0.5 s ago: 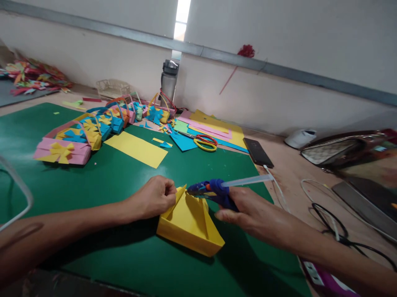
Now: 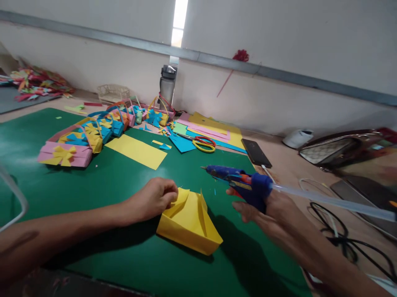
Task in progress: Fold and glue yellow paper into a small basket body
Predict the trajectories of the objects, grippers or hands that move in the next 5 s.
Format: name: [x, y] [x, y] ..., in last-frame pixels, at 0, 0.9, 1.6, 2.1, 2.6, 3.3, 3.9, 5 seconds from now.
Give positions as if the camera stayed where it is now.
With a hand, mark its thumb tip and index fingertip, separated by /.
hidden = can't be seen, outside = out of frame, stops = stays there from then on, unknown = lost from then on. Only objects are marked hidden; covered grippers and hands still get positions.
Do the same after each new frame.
blue hot glue gun: [243, 183] hidden [239, 192] [238, 192] [227, 194] [211, 198] [212, 200] [254, 169]
left hand: [177, 194]/[176, 202] [162, 219]/[175, 211] [171, 221]/[189, 203] [169, 225]/[187, 207] [170, 222]/[182, 210] [173, 224]/[185, 211] [173, 224]/[184, 213] [174, 225]/[187, 212]

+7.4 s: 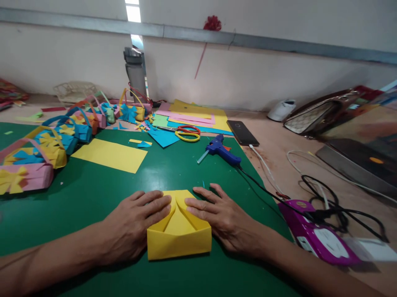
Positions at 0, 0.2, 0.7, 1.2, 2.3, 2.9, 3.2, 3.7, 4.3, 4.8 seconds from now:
yellow paper basket body: [179, 227] [179, 227] [178, 226] [178, 227] [178, 224] [178, 225] [178, 223] [178, 222] [176, 227] [197, 185]
left hand: [152, 227]/[172, 209] [152, 226]/[171, 208] [158, 226]/[175, 207] [169, 224]/[173, 199] [161, 219]/[177, 212] [163, 208]/[175, 202] [159, 218]/[174, 211] [159, 217]/[176, 211] [153, 205]/[163, 198] [144, 182]/[149, 165]
right hand: [204, 223]/[184, 209] [201, 218]/[180, 207] [192, 215]/[175, 203] [184, 209]/[172, 193] [201, 214]/[178, 209] [190, 208]/[174, 199] [205, 218]/[182, 214] [200, 215]/[180, 209] [200, 225]/[196, 210] [226, 209]/[231, 217]

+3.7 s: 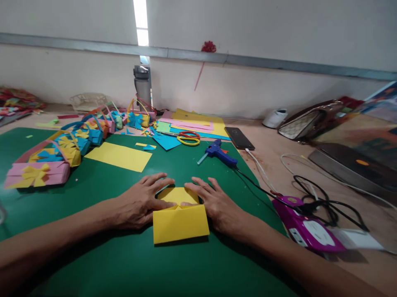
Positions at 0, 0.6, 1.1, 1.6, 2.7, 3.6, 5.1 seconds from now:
yellow paper basket body: [181, 216] [179, 218] [197, 177] [192, 178] [180, 194] [184, 200] [188, 201]
left hand: [163, 210]/[178, 206] [158, 199]/[166, 194] [153, 173]/[157, 161] [164, 186]/[175, 181] [171, 198]/[165, 207] [169, 207]/[173, 217] [174, 230]/[186, 213]
right hand: [201, 210]/[182, 205] [200, 212]/[197, 201] [222, 196]/[226, 202] [216, 191]/[224, 196] [182, 214]/[181, 222] [190, 217]/[175, 221] [183, 221]/[181, 222]

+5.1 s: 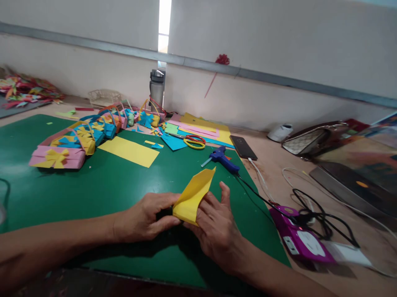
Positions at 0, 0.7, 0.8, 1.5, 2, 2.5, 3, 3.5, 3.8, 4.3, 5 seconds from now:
yellow paper basket body: [193, 197] [188, 198] [186, 196] [181, 194] [185, 192] [184, 186] [184, 190] [182, 193] [180, 193] [183, 195] [186, 189]
left hand: [178, 221]/[190, 208] [174, 200]/[176, 207] [173, 200]/[176, 206] [172, 197]/[177, 206] [172, 204]/[188, 202] [174, 213]/[188, 204] [171, 199]/[183, 198] [167, 197]/[170, 204] [166, 196]/[168, 201] [168, 200]/[173, 205] [169, 202]/[178, 194]
right hand: [187, 214]/[184, 215] [191, 212]/[181, 214] [190, 210]/[182, 212] [178, 208]/[177, 214] [183, 206]/[175, 210] [181, 205]/[174, 207] [182, 208]/[179, 212] [179, 210]/[178, 215] [182, 210]/[181, 218] [175, 214]/[179, 217] [182, 206]/[180, 213]

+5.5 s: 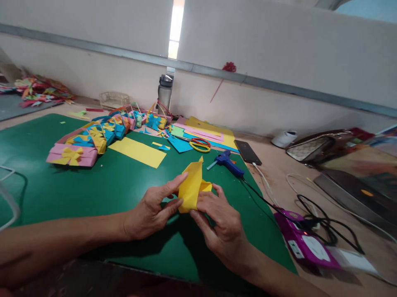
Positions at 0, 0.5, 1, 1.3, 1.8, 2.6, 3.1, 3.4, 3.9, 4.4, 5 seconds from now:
yellow paper basket body: [192, 188] [198, 187] [204, 189] [204, 192] [202, 191] [202, 192] [198, 189] [197, 190] [197, 193] [205, 189] [210, 188]
left hand: [180, 201]/[189, 177] [185, 209]/[195, 185] [184, 209]/[197, 185] [186, 203]/[196, 203] [177, 199]/[184, 204] [183, 199]/[194, 201] [185, 200]/[194, 200] [186, 202]/[193, 201] [185, 207]/[193, 209] [191, 217]/[198, 201] [190, 205]/[198, 195]
right hand: [193, 208]/[189, 214] [195, 207]/[195, 216] [193, 204]/[190, 217] [188, 211]/[198, 227] [192, 221]/[195, 224] [202, 219]/[194, 223] [205, 211]/[196, 213] [207, 210]/[196, 216] [208, 210]/[197, 215] [214, 209]/[203, 211] [217, 206]/[209, 214]

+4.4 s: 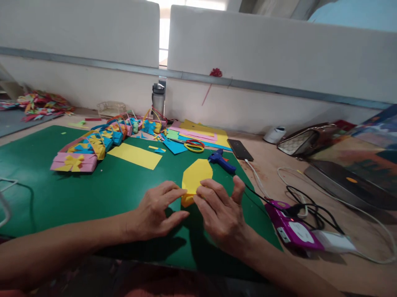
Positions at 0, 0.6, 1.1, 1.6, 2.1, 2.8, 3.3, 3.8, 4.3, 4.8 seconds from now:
left hand: [184, 209]/[190, 194] [182, 198]/[188, 189] [184, 196]/[184, 179] [179, 190]/[177, 185] [179, 193]/[182, 197] [175, 195]/[177, 202] [182, 201]/[185, 193] [181, 200]/[184, 198] [181, 198]/[184, 198] [184, 203]/[187, 185]
right hand: [202, 198]/[194, 202] [204, 196]/[197, 203] [200, 195]/[199, 203] [202, 194]/[202, 202] [204, 196]/[199, 201] [202, 197]/[197, 203] [201, 198]/[195, 204] [200, 201]/[194, 209] stops

